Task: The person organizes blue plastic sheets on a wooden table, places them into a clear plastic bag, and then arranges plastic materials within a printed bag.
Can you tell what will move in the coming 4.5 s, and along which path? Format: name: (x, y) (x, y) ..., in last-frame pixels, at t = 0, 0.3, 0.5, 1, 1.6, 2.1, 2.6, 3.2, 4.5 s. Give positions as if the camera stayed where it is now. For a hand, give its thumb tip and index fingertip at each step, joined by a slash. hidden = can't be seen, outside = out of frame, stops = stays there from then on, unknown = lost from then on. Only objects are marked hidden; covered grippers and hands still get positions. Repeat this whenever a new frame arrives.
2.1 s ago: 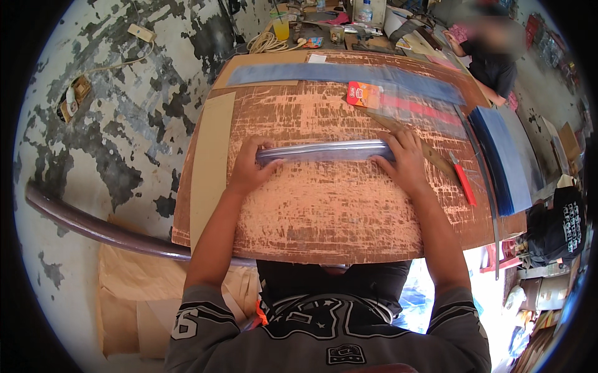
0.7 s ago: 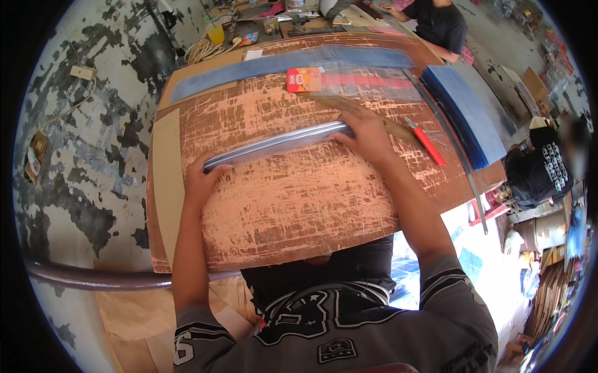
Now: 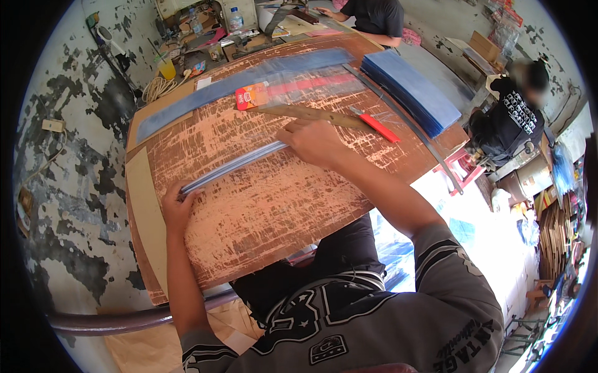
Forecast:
stack of narrow blue plastic strips: (238, 163) (282, 185) (324, 228) (390, 250) (385, 266) (382, 272) (411, 263) (376, 286) hidden
right hand: (288, 148)/(289, 139) (353, 184)/(356, 173) (379, 236)/(386, 228) (411, 267)/(409, 282) (397, 284)/(390, 299) (393, 287)/(386, 301) (404, 276)/(390, 286) (375, 295)/(377, 297) (379, 267)/(378, 269)

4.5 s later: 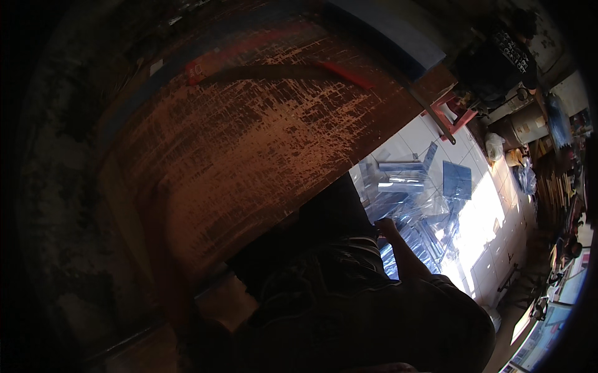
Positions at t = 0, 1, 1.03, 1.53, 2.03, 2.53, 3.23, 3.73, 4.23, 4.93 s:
red utility knife: (346, 75) (341, 69) (338, 69) (350, 58) (356, 52) (364, 59) stops
clear printed bag with red stripe and orange header: (245, 47) (245, 47) (245, 47) (245, 47) (245, 47) (248, 46) (245, 47) (205, 126) (207, 125) (211, 117)
long tan cardboard strip: (123, 219) (136, 233) (136, 235) (132, 225) (130, 221) (130, 222) (133, 221) (131, 222) (133, 224) (128, 225)
left hand: (165, 183)/(161, 178) (135, 217)/(121, 216) (136, 216)/(121, 215) (131, 212)/(120, 207) (131, 211)/(120, 206) (133, 210)/(121, 205) (134, 210)/(122, 205) (130, 212)/(117, 209) (130, 212)/(122, 208) (130, 171)/(136, 162)
right hand: (374, 221)/(373, 223) (354, 74)/(354, 61) (352, 73)/(352, 59) (350, 63)/(356, 57) (347, 58)/(349, 44) (254, 64)/(249, 55) (236, 61)/(241, 56) (177, 127)/(177, 120) (246, 125)/(252, 82) (251, 114)/(243, 74)

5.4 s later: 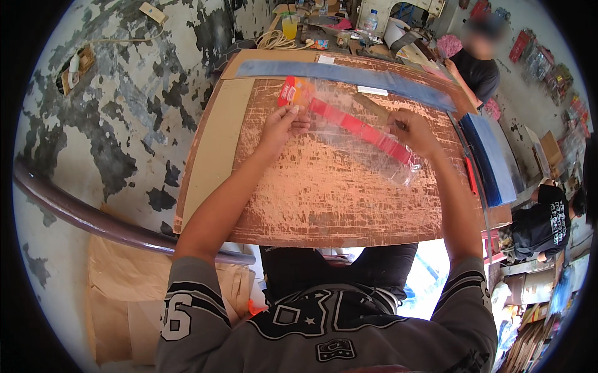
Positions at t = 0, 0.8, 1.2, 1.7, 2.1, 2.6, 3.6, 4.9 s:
clear printed bag with red stripe and orange header: (350, 126) (318, 134) (322, 127) (336, 124) (334, 127) (343, 129) (346, 131) (350, 147)
left hand: (295, 108)/(302, 110) (299, 122)/(298, 110) (307, 121)/(306, 104) (311, 111)/(316, 110) (309, 113)/(314, 106) (322, 118)/(325, 113) (321, 119)/(322, 110) (339, 141)/(345, 139)
right hand: (388, 131)/(393, 127) (341, 134)/(333, 136) (344, 121)/(340, 114) (362, 116)/(356, 112) (363, 120)/(355, 112) (361, 121)/(356, 115) (363, 119)/(358, 108) (376, 110)/(358, 116)

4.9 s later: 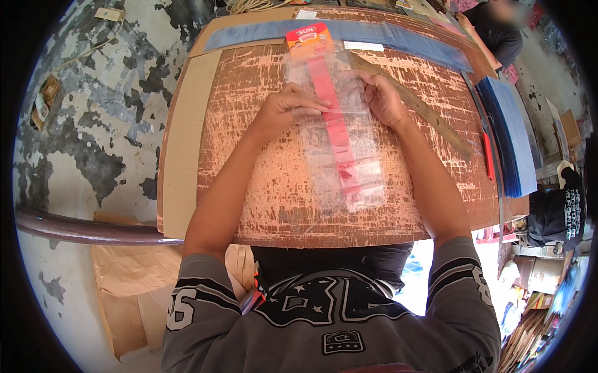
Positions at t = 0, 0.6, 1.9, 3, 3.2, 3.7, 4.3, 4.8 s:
clear printed bag with red stripe and orange header: (334, 119) (334, 117) (330, 135) (341, 134) stops
left hand: (316, 114)/(324, 111) (285, 79)/(286, 71) (294, 90)/(298, 76) (295, 90)/(298, 93) (298, 86)/(304, 88) (302, 95)/(303, 95) (307, 106)/(307, 100) (308, 105)/(309, 93)
right hand: (363, 72)/(343, 80) (352, 79)/(342, 75) (343, 99)/(338, 97) (354, 75)/(345, 81) (358, 74)/(346, 80) (363, 72)/(347, 76) (361, 73)/(349, 80) (361, 72)/(350, 75)

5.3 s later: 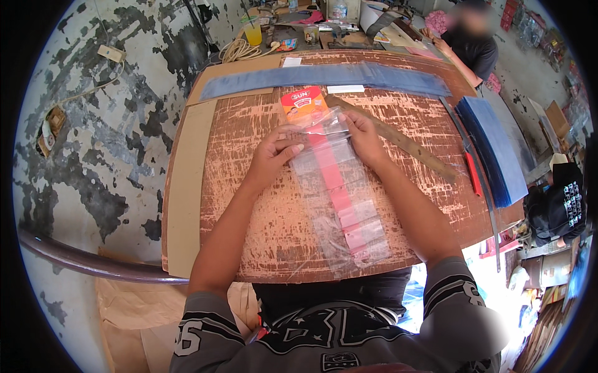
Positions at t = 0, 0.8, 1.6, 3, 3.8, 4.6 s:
clear printed bag with red stripe and orange header: (333, 175) (305, 169) (305, 172) (303, 169) (316, 168) (329, 149)
left hand: (299, 149)/(298, 130) (265, 132)/(262, 119) (263, 133)/(263, 119) (266, 125)/(266, 119) (276, 127)/(274, 115) (275, 131)/(277, 120)
right hand: (341, 116)/(332, 120) (325, 131)/(325, 129) (321, 133)/(314, 138) (323, 153)/(324, 158) (329, 138)/(333, 146) (348, 114)/(346, 119)

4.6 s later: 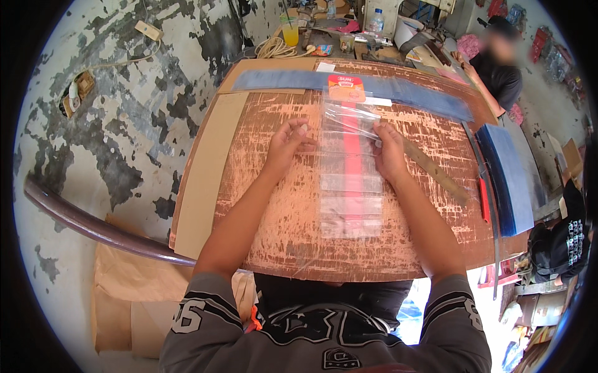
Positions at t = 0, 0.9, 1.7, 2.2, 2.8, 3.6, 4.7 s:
clear printed bag with red stripe and orange header: (352, 157) (332, 161) (241, 130) (213, 161) (212, 147) (213, 149) (208, 154)
left hand: (305, 130)/(307, 120) (311, 133)/(314, 133) (222, 106)/(227, 99) (182, 141)/(182, 131) (244, 105)/(238, 98) (247, 109)/(246, 104) (246, 110)/(245, 106)
right hand: (376, 126)/(373, 130) (430, 304)/(409, 305) (394, 299)/(392, 298) (406, 327)/(403, 327) (404, 300)/(403, 299) (397, 300)/(397, 299) (398, 297)/(400, 296)

